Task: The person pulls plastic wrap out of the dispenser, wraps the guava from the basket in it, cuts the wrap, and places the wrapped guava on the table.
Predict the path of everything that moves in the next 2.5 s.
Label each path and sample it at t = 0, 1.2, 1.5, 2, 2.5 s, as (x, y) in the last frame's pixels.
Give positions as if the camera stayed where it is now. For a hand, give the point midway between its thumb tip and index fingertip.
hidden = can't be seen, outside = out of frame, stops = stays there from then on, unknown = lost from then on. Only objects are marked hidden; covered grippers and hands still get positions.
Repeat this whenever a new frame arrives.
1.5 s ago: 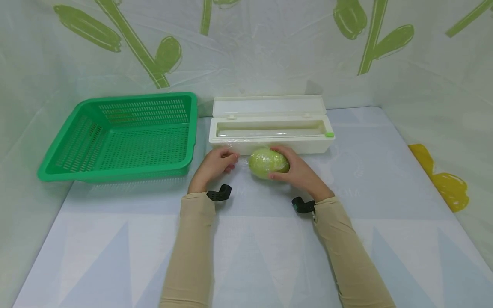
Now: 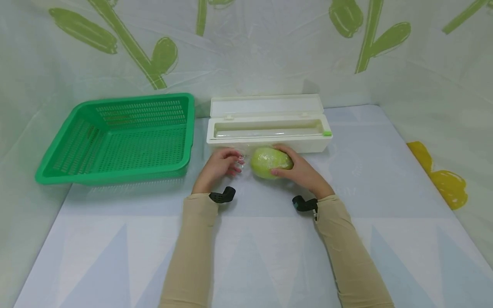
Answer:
left hand: (239, 158) (260, 147) (268, 151) (275, 157) unknown

